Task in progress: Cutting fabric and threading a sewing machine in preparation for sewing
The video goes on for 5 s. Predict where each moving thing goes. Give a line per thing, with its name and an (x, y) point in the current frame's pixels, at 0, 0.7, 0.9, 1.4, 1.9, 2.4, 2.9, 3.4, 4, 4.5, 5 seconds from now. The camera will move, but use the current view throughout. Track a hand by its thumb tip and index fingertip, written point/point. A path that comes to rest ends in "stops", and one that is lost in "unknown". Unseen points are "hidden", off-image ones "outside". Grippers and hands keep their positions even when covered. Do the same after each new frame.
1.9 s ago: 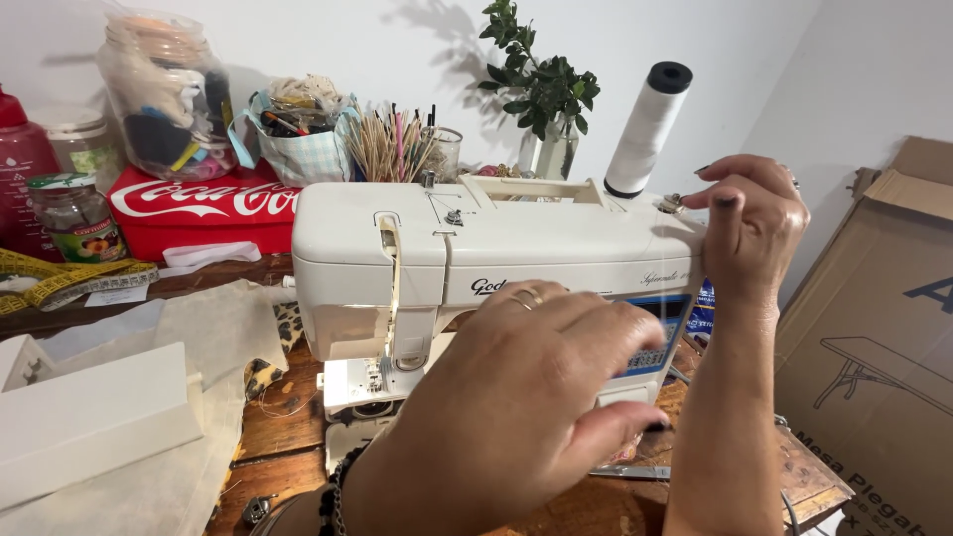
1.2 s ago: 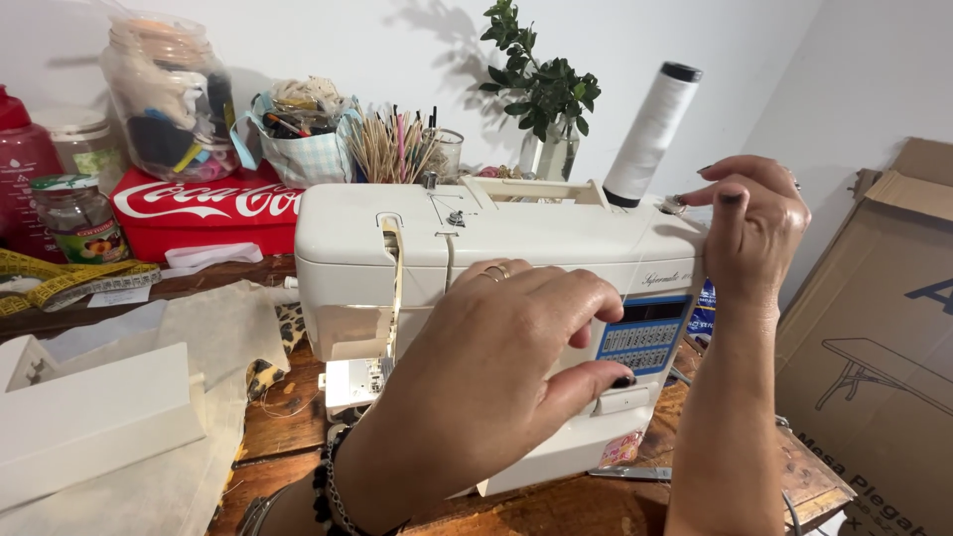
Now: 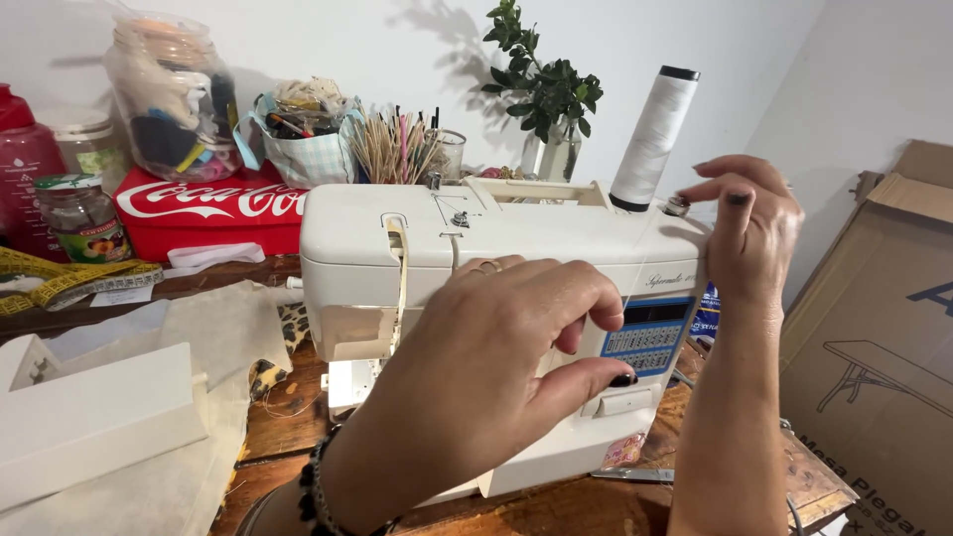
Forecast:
left hand: (627, 371)/(609, 338) (623, 383)/(601, 349) (628, 386)/(605, 349) (699, 509)/(704, 439) (653, 452)/(609, 414) (643, 418)/(610, 390) (641, 401)/(616, 369) (644, 413)/(614, 375) (654, 436)/(675, 357) (642, 421)/(646, 362) (645, 426)/(646, 363)

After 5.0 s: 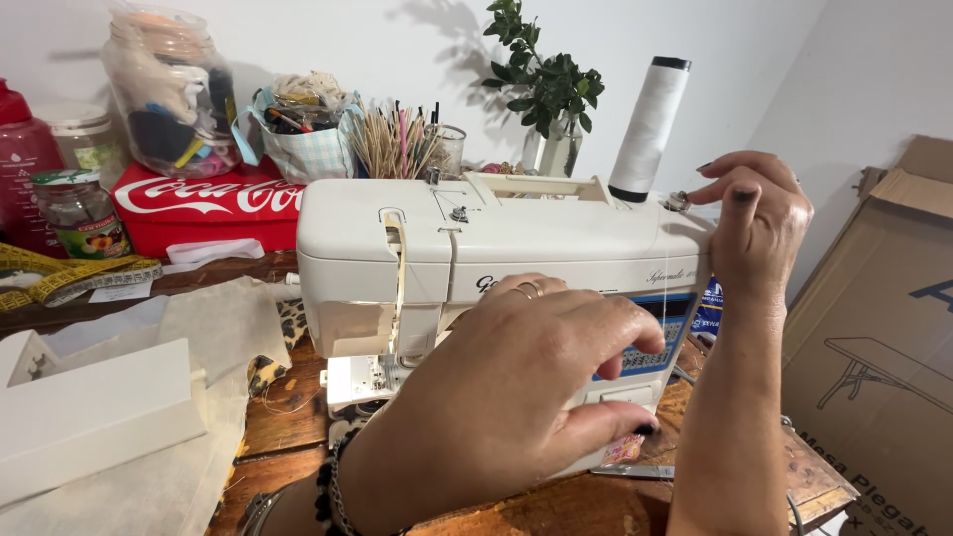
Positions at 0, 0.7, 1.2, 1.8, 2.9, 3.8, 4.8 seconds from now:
left hand: (642, 422)/(643, 358) (640, 427)/(637, 364) (643, 425)/(636, 365) (642, 416)/(637, 360) (646, 409)/(658, 337) (638, 413)/(638, 343) (677, 474)/(747, 393)

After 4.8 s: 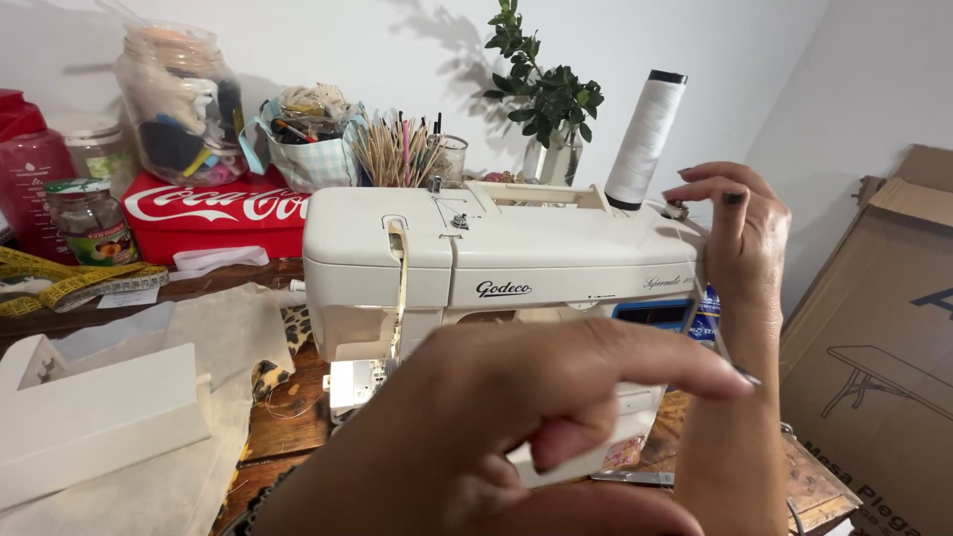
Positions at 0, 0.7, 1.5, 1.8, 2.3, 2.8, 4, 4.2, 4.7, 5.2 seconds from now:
left hand: (661, 477)/(730, 397) (643, 487)/(608, 457) (644, 503)/(600, 467) (652, 525)/(608, 477) (651, 508)/(605, 471) (661, 501)/(611, 462) (655, 481)/(637, 433) (654, 482)/(635, 435) (647, 477)/(621, 445) (645, 497)/(612, 456)
right hand: (737, 187)/(675, 200) (737, 187)/(674, 199) (729, 187)/(681, 208) (735, 188)/(684, 208) (732, 190)/(672, 202) (733, 186)/(683, 206) (720, 179)/(683, 202) (726, 176)/(678, 198) (720, 180)/(676, 201) (731, 179)/(677, 198)

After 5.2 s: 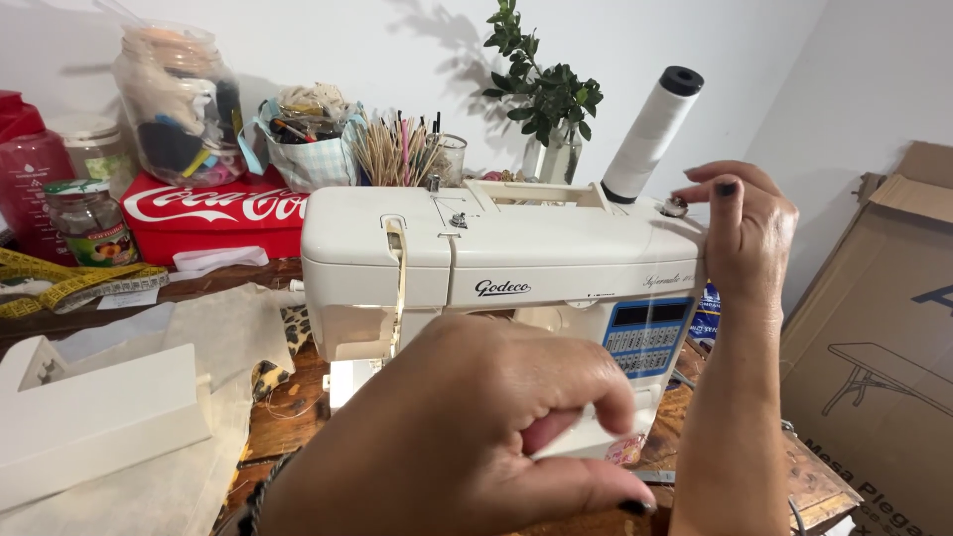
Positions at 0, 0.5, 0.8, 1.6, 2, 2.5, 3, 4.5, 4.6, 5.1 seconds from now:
left hand: (650, 492)/(617, 451) outside/(630, 477) (649, 532)/(645, 477) (663, 517)/(633, 462) (666, 517)/(640, 460) (654, 505)/(630, 453) (650, 498)/(631, 453) (651, 533)/(636, 475) (648, 535)/(637, 477) (650, 535)/(632, 482)
right hand: (734, 175)/(680, 196) (723, 181)/(685, 201) (722, 180)/(681, 201) (729, 180)/(673, 195) (731, 180)/(676, 196) (722, 184)/(675, 199) (730, 180)/(675, 196) (722, 183)/(670, 198) (728, 183)/(673, 197) (714, 185)/(668, 199)

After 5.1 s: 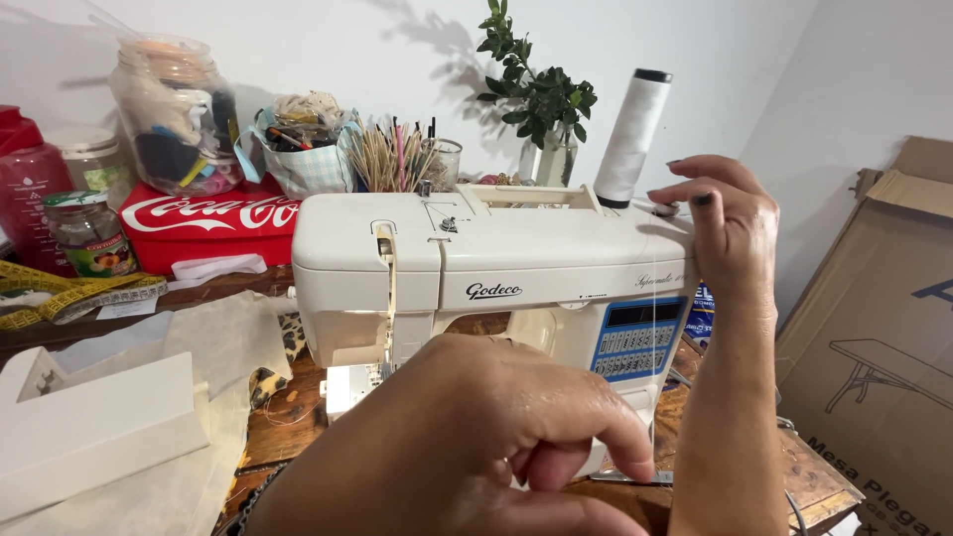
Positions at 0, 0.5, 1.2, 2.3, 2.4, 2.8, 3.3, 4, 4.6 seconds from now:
left hand: (646, 535)/(628, 481) (649, 535)/(634, 485) (655, 533)/(638, 463) (660, 519)/(638, 447) (656, 505)/(644, 448) (647, 478)/(613, 445) (657, 505)/(635, 458) (649, 512)/(605, 471) (650, 519)/(612, 470)

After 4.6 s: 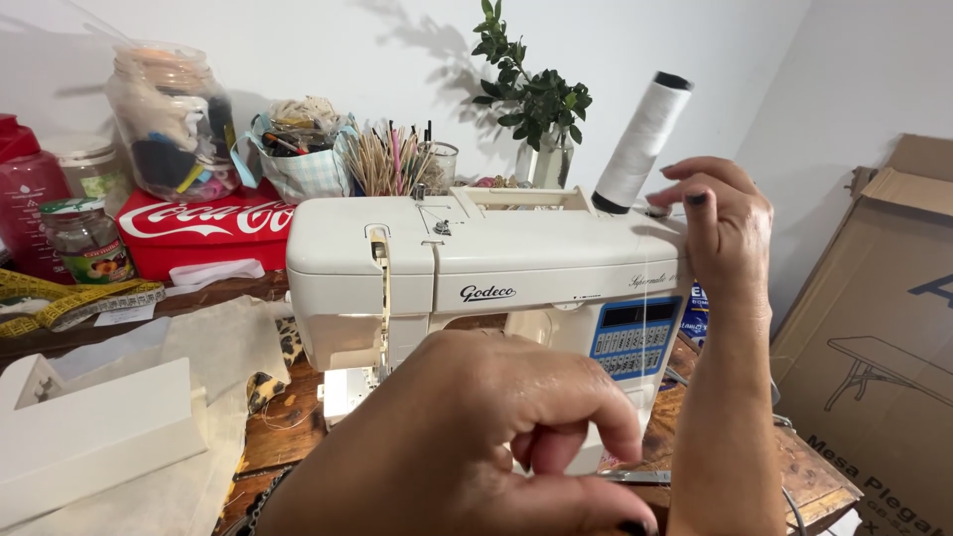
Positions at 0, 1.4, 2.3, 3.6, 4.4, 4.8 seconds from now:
spool of white thread: (642, 143) (630, 144) stops
left hand: (649, 517)/(611, 469) (657, 530)/(625, 471) (649, 526)/(618, 468) (646, 520)/(610, 467) outside/(596, 516) outside/(602, 513)

